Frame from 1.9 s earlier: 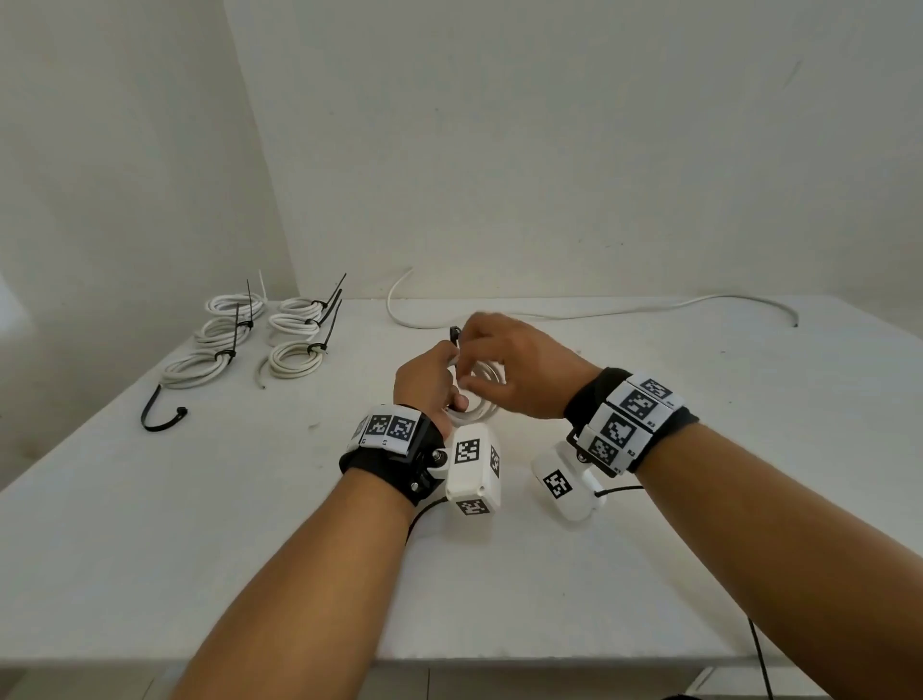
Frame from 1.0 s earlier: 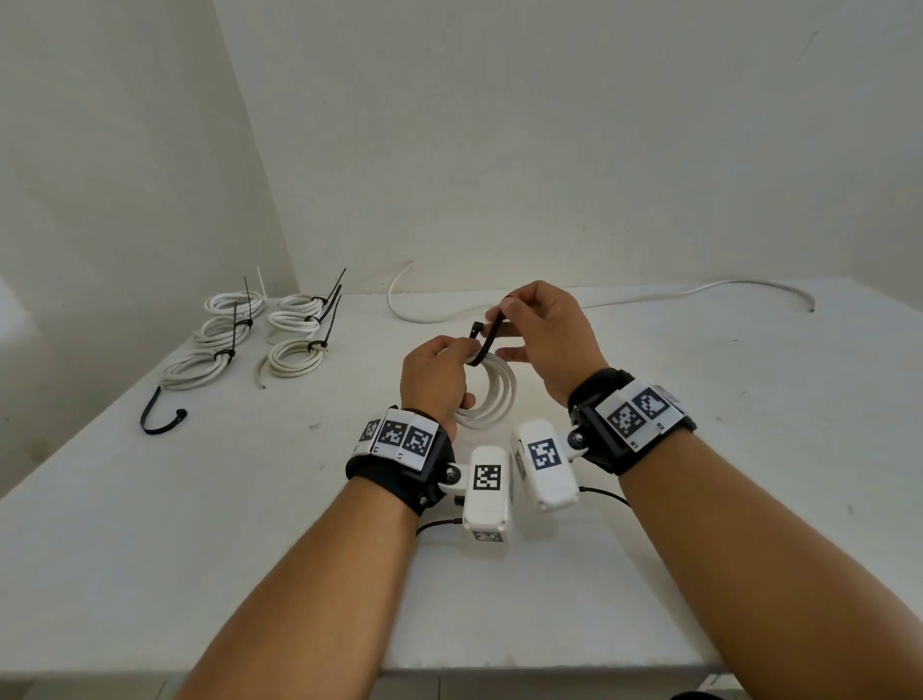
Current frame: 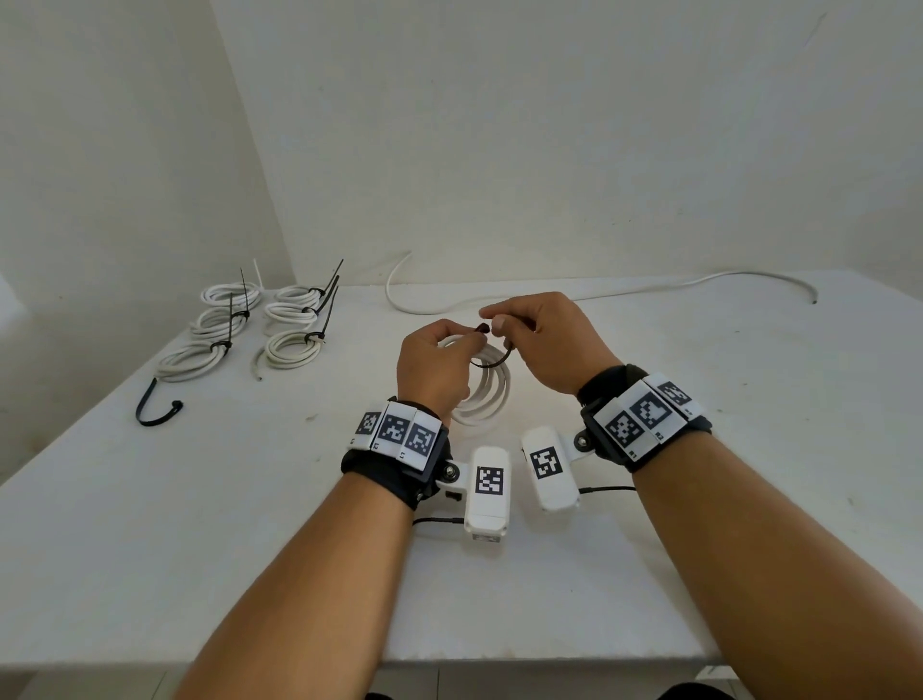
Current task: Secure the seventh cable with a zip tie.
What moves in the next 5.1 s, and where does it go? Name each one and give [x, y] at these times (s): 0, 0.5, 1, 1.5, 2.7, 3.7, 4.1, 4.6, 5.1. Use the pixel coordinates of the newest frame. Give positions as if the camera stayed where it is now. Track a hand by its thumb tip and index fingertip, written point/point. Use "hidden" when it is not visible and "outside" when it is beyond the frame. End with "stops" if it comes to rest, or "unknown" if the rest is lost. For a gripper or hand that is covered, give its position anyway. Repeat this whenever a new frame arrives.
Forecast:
coiled white cable: [483, 385] [478, 386] [490, 384] [512, 396] [522, 407] [501, 382] [366, 344] [288, 374] [289, 402]
black zip tie: [495, 359] [482, 364] [510, 360] [527, 346] [536, 351] [507, 336] [357, 322] [294, 358] [310, 349]
left hand: [479, 335]/[483, 341] [470, 336]/[474, 343] [499, 342]/[504, 347] [511, 339]/[512, 358] [523, 341]/[519, 367] [517, 356]/[508, 348] [355, 334]/[369, 334] [290, 393]/[281, 363] [324, 375]/[305, 371]
right hand: [500, 316]/[482, 315] [489, 334]/[488, 338] [497, 324]/[501, 320] [543, 300]/[535, 311] [540, 316]/[533, 319] [514, 307]/[503, 315] [498, 359]/[535, 350] [508, 389]/[547, 350] [509, 378]/[574, 331]

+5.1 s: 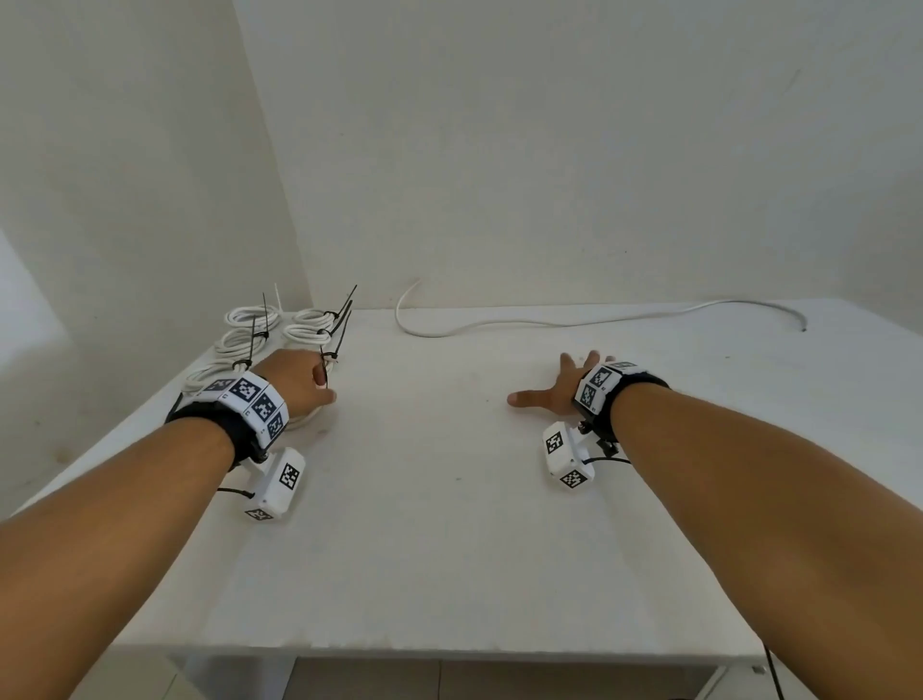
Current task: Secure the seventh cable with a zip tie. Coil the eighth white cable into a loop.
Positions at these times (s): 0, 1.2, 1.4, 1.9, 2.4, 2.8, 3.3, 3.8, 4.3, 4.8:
black zip tie: [325, 368] hidden hidden [340, 378] stops
long white cable: [598, 322] [620, 295] [625, 290] [633, 294] [487, 333] [478, 305] [462, 320] [627, 420] [469, 391] [466, 383]
left hand: [336, 393]/[318, 388] [440, 326]/[436, 326] [466, 306]/[463, 314] [484, 298]/[500, 311] [470, 325]/[476, 343] [465, 331]/[463, 374] [458, 281]/[475, 302] [423, 289]/[447, 315] [456, 363]/[448, 395] [483, 337]/[465, 391]
right hand: [507, 398]/[569, 355] [519, 395]/[578, 357] [518, 396]/[578, 358] [518, 395]/[577, 368] [488, 318]/[483, 323] [502, 258]/[500, 270] [489, 314]/[493, 342] [444, 390]/[446, 411] [463, 378]/[460, 383] [485, 338]/[489, 335]

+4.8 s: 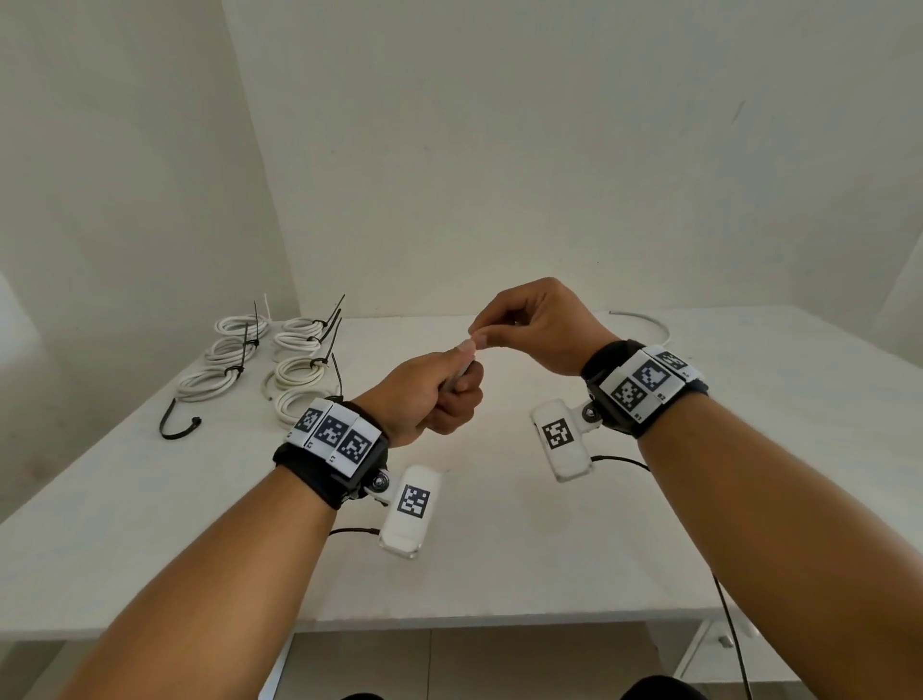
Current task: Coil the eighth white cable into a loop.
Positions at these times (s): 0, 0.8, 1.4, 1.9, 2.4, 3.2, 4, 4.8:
long white cable: [461, 364] [459, 371] [481, 380] [486, 341] [469, 302] [474, 356] [495, 316] [452, 312]
left hand: [471, 335]/[455, 383] [461, 291]/[463, 321] [474, 349]/[467, 383] [477, 333]/[460, 370] [467, 273]/[476, 295] [477, 327]/[466, 356] [481, 294]/[467, 342] [477, 315]/[465, 343]
right hand: [472, 336]/[476, 334] [454, 378]/[471, 403] [469, 388]/[472, 393] [492, 333]/[498, 331] [485, 328]/[490, 368] [476, 380]/[472, 385] [509, 303]/[503, 323] [457, 394]/[463, 404]

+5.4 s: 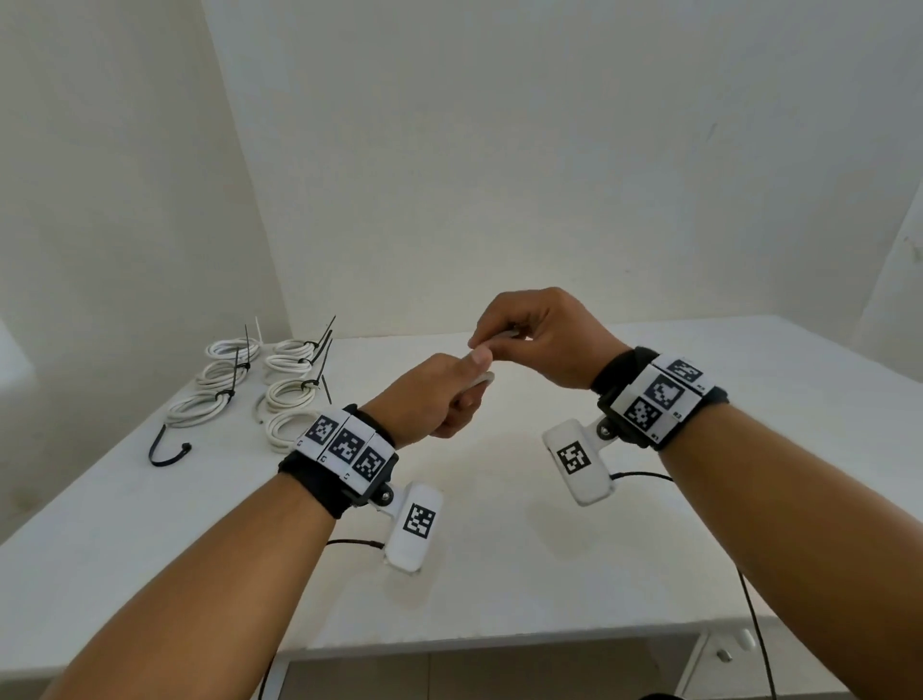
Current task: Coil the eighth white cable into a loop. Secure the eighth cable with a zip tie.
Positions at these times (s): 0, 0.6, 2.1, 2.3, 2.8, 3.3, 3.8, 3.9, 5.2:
long white cable: [485, 375] [471, 336] [290, 401] [170, 436] [5, 525] [17, 515] [245, 435] [309, 421] [463, 431]
black zip tie: [159, 462] [159, 462] [159, 462] [155, 457] [147, 444] [130, 450] [341, 419] [390, 406] [449, 425]
left hand: [490, 343]/[458, 393] [458, 290]/[452, 364] [267, 342]/[259, 361] [135, 390]/[115, 411] outside outside [229, 392]/[204, 411] [295, 377]/[273, 394] [462, 388]/[443, 404]
right hand: [478, 344]/[479, 343] [487, 337]/[472, 304] [271, 365]/[276, 368] [172, 421]/[194, 414] [147, 460]/[172, 451] [169, 441]/[177, 449] [347, 398]/[345, 398] [397, 386]/[398, 381] [463, 385]/[462, 383]

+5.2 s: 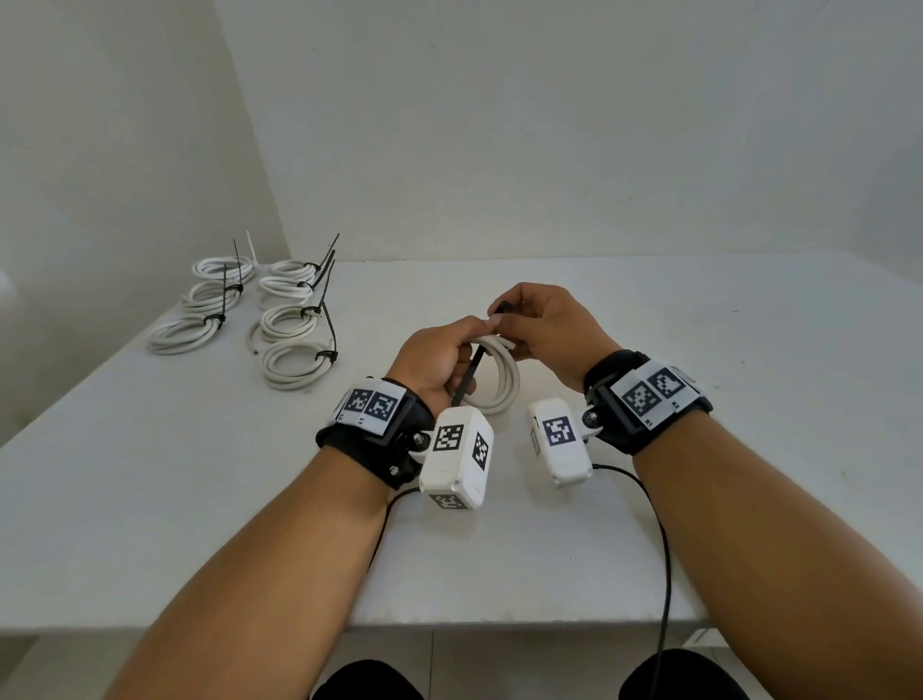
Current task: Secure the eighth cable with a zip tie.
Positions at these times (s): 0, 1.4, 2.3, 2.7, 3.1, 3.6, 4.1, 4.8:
long white cable: [490, 375] [465, 357] [470, 361] [479, 375] [482, 367] [463, 363] [462, 365] [473, 367]
black zip tie: [473, 367] [458, 344] [468, 306] [495, 324] [508, 327] [486, 335] [482, 348] [500, 350]
left hand: [491, 324]/[468, 343] [454, 315]/[451, 329] [454, 311]/[445, 326] [485, 323]/[477, 334] [494, 315]/[495, 320] [461, 314]/[458, 325] [462, 320]/[460, 329] [488, 331]/[485, 341]
right hand: [492, 320]/[490, 318] [471, 373]/[477, 381] [467, 321]/[472, 273] [495, 300]/[489, 310] [503, 301]/[495, 312] [499, 294]/[504, 291] [490, 308]/[485, 328] [492, 310]/[488, 313]

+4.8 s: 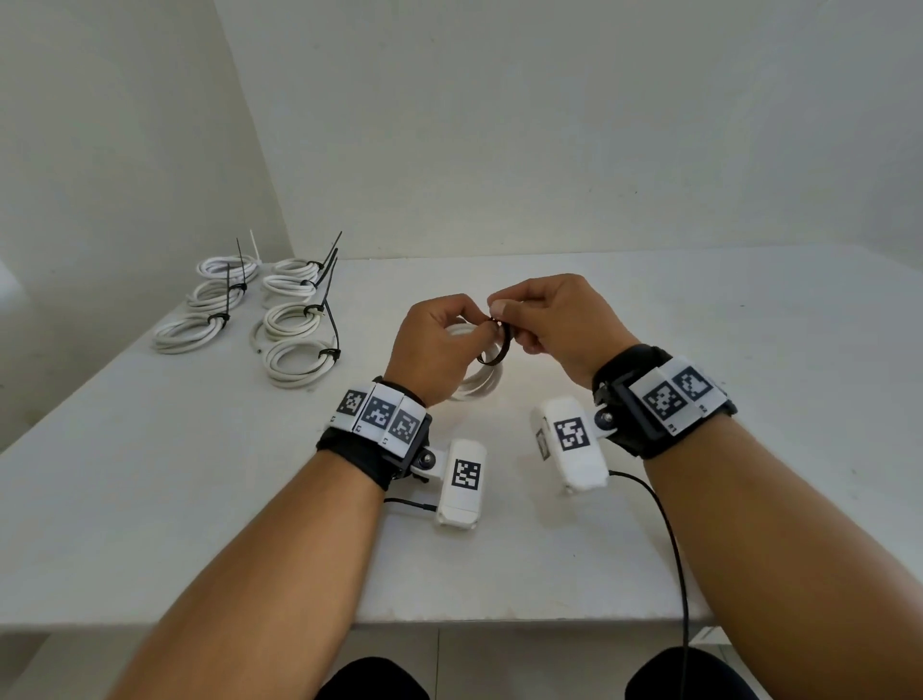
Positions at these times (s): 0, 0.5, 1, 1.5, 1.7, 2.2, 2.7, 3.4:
long white cable: [476, 364] [496, 381] [499, 379] [508, 377] [517, 381] [403, 311] [189, 338] [189, 366]
black zip tie: [502, 346] [523, 332] [517, 315] [534, 302] [543, 322] [405, 256] [185, 298] [199, 344]
left hand: [490, 328]/[488, 337] [510, 332]/[505, 351] [498, 320]/[507, 331] [525, 344]/[516, 334] [540, 354]/[526, 345] [389, 259]/[405, 266] [188, 347]/[203, 322] [179, 376]/[184, 369]
right hand: [494, 306]/[490, 309] [542, 293]/[538, 314] [527, 281]/[515, 301] [517, 282]/[507, 308] [533, 277]/[523, 308] [468, 349]/[507, 329] [466, 367]/[503, 331] [469, 365]/[504, 328]

